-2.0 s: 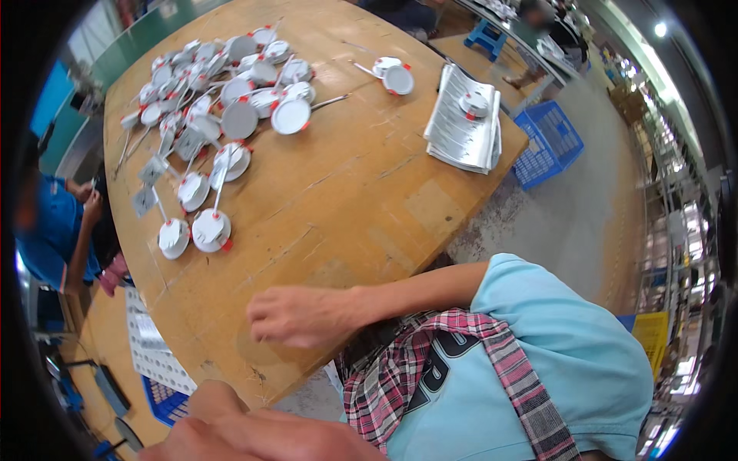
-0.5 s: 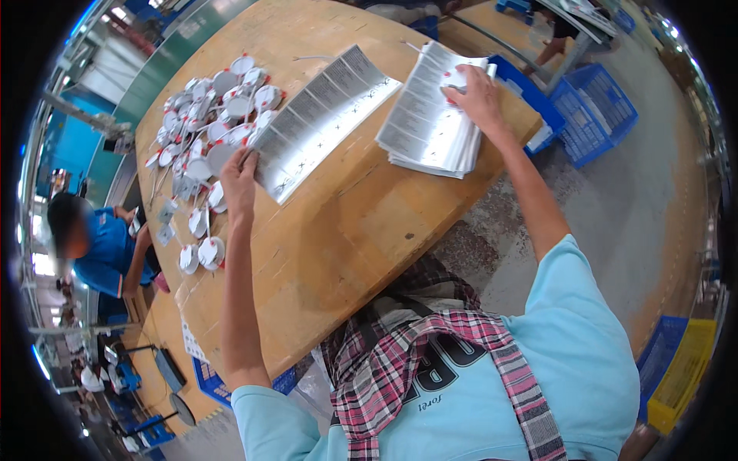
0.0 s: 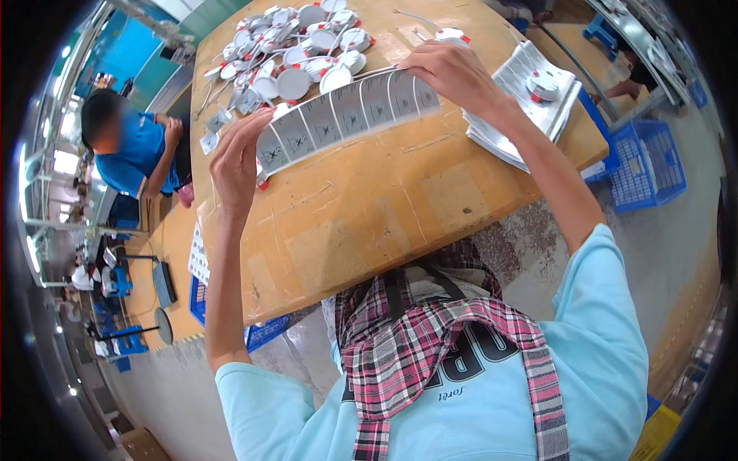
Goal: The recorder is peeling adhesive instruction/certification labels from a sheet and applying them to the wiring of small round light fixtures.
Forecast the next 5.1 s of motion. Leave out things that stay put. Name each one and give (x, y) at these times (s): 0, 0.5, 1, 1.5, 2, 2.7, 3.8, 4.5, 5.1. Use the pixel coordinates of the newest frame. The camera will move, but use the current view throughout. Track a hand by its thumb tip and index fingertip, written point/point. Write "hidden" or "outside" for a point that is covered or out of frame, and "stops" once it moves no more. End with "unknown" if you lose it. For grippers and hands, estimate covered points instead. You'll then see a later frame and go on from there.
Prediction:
silver label sheet: (346, 115) (383, 196) (378, 187) (375, 186) (375, 187) (366, 196) (389, 192) (375, 192) (371, 192)
left hand: (259, 133)/(267, 119) (316, 251)/(331, 230) (309, 220)/(309, 215) (311, 216)/(292, 203) (310, 221)/(293, 211) (312, 221)/(297, 212) (333, 225)/(372, 204) (321, 242)/(350, 219) (323, 244)/(349, 215)
right hand: (418, 81)/(410, 67) (460, 199)/(444, 187) (445, 171)/(456, 166) (450, 173)/(456, 154) (454, 174)/(457, 160) (459, 174)/(464, 160) (456, 170)/(463, 157) (459, 169)/(465, 155) (428, 204)/(395, 200)

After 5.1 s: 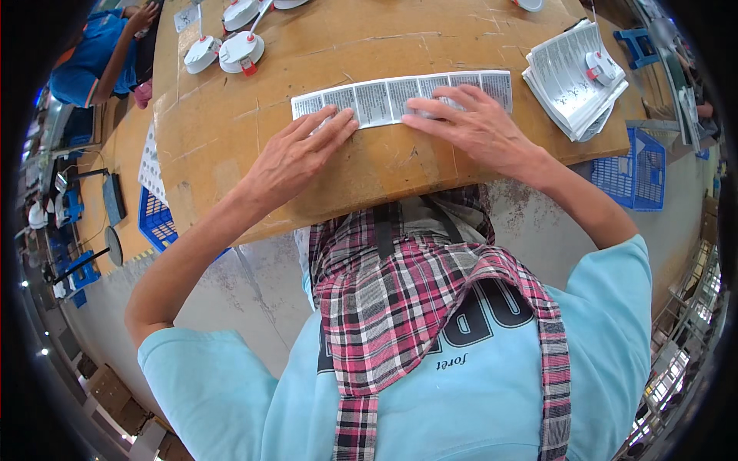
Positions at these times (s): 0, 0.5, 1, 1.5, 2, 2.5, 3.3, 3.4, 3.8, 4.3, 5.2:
silver label sheet: (401, 99) (402, 95) (419, 85) (394, 122) (454, 121) (437, 147) (393, 170) (388, 185) (392, 149) (377, 110) (414, 103)
left hand: (310, 151)/(352, 120) (309, 148)/(353, 119) (314, 123)/(334, 102) (373, 101)/(364, 86) (276, 122)/(268, 122) (365, 137)/(357, 129) (316, 165)/(316, 158) (301, 179)/(302, 173) (259, 132)/(271, 116) (307, 60)/(287, 32) (357, 33)/(361, 35)
right hand: (449, 129)/(414, 115) (525, 139)/(503, 112) (440, 121)/(436, 101) (416, 96)/(415, 88) (502, 102)/(505, 101) (458, 121)/(469, 119) (447, 157)/(453, 149) (465, 171)/(470, 162) (521, 81)/(500, 86) (405, 66)/(385, 71) (436, 67)/(428, 61)

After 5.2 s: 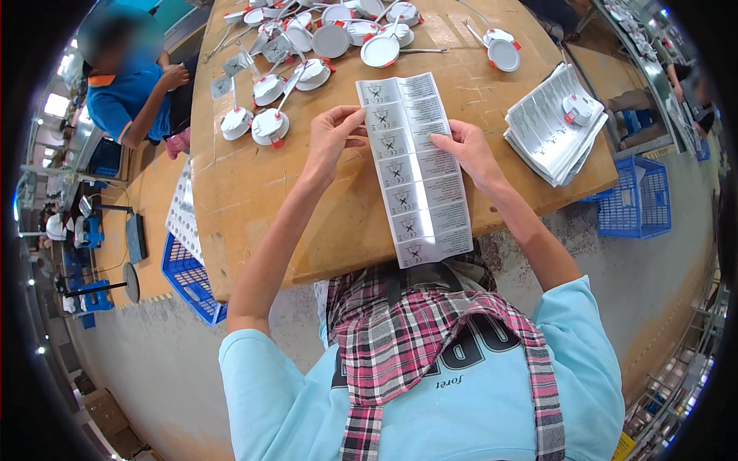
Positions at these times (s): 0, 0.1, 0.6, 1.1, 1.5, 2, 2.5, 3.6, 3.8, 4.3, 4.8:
silver label sheet: (415, 171) (422, 169) (441, 188) (441, 192) (445, 193) (445, 193) (445, 195) (472, 171) (466, 175) stops
silver adhesive label: hidden hidden hidden hidden hidden hidden (413, 119) (492, 68) (533, 77) (445, 104) (450, 100)
left hand: (365, 112)/(369, 113) (367, 110)/(371, 113) (385, 130)/(385, 135) (386, 130)/(392, 139) (388, 132)/(392, 140) (389, 134)/(393, 142) (384, 136)/(388, 143) (468, 184)/(479, 142) (460, 192)/(471, 153) (453, 116)/(434, 91) (436, 98)/(422, 75)
right hand: (431, 137)/(425, 132) (435, 136)/(431, 128) (403, 124)/(401, 121) (401, 132)/(401, 132) (402, 131)/(402, 133) (401, 133)/(402, 134) (404, 132)/(403, 131) (508, 69)/(499, 66) (562, 62)/(550, 57) (461, 100)/(462, 93) (461, 101)/(458, 100)

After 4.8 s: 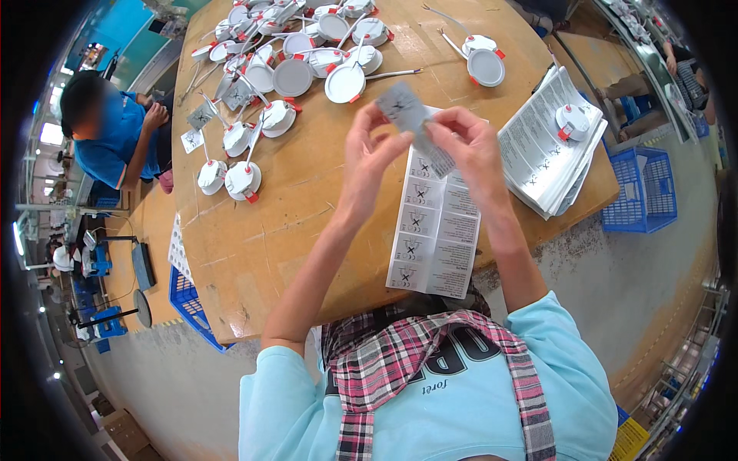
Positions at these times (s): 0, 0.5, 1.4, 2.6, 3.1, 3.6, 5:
silver adhesive label: (416, 128) (432, 124) (361, 192) (348, 206) (352, 180) (357, 178) (363, 179)
round white light fixture: (345, 83) (341, 91) (331, 241) (331, 241) (331, 241) (331, 241) (339, 240)
left hand: (400, 130)/(387, 105) (342, 95)/(334, 91) (303, 224)/(296, 203) (337, 201)/(338, 202) (339, 171)/(341, 174) (345, 168)/(344, 172) (348, 168)/(358, 164)
right hand: (426, 129)/(425, 126) (444, 125)/(442, 121) (372, 183)/(366, 164) (364, 197)/(360, 175) (368, 168)/(367, 150) (372, 167)/(373, 146) (354, 173)/(365, 168)

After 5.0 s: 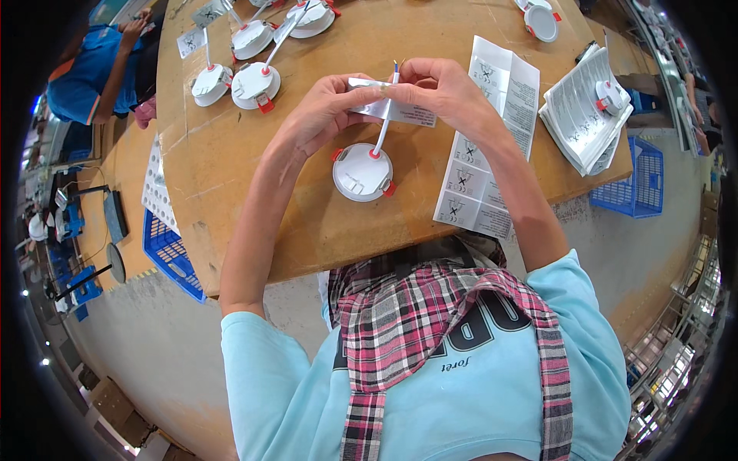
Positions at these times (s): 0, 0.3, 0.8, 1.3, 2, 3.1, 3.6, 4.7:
silver adhesive label: (392, 104) (396, 95) (397, 98) (391, 98) (377, 117) (388, 95) stops
round white light fixture: (362, 172) (361, 164) (374, 170) (383, 174) (369, 185) (378, 173) (379, 171) (384, 171)
left hand: (377, 87)/(385, 87) (361, 129)/(345, 105) (390, 171)/(368, 147) (385, 154)/(368, 137) (412, 100)/(429, 93) (369, 87)/(380, 88) (367, 86)/(379, 84) (378, 81)/(387, 86)
right hand: (386, 93)/(393, 92) (399, 87)/(409, 90) (405, 84)/(415, 88) (396, 94)/(407, 85) (394, 111)/(394, 100) (409, 88)/(408, 81) (411, 84)/(410, 78) (415, 84)/(414, 76)

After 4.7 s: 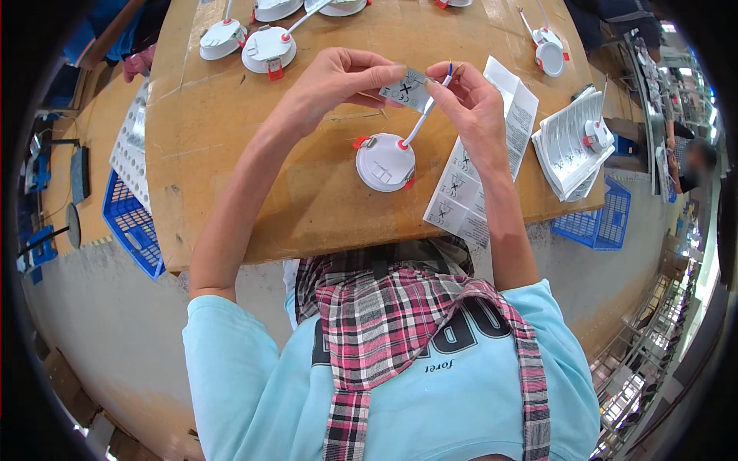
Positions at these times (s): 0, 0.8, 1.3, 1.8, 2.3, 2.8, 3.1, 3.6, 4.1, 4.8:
silver adhesive label: (407, 89) (399, 86) (394, 89) (397, 96) (391, 87) (393, 85) (342, 61) (268, 28) stops
round white light fixture: (385, 163) (386, 159) (384, 165) (374, 169) (362, 161) (369, 163) (330, 141) (262, 100) stops
round white light fixture: outside outside outside outside outside outside outside outside (434, 10) (393, 94)
left hand: (398, 73)/(400, 81) (387, 72)/(388, 81) (382, 74)/(382, 81) (384, 79)/(386, 86) (352, 70)/(346, 57) (379, 185)/(374, 135) (345, 164)/(334, 115) (311, 125)/(302, 85) (374, 129)/(381, 92) (413, 111)/(395, 51)
right hand: (431, 85)/(431, 77) (422, 85)/(417, 89) (414, 91)/(412, 94) (422, 85)/(420, 104) (448, 74)/(414, 99) (425, 76)/(411, 78) (472, 55)/(444, 52) (476, 34)/(476, 26) (431, 23)/(457, 6) (409, 29)/(397, 34)

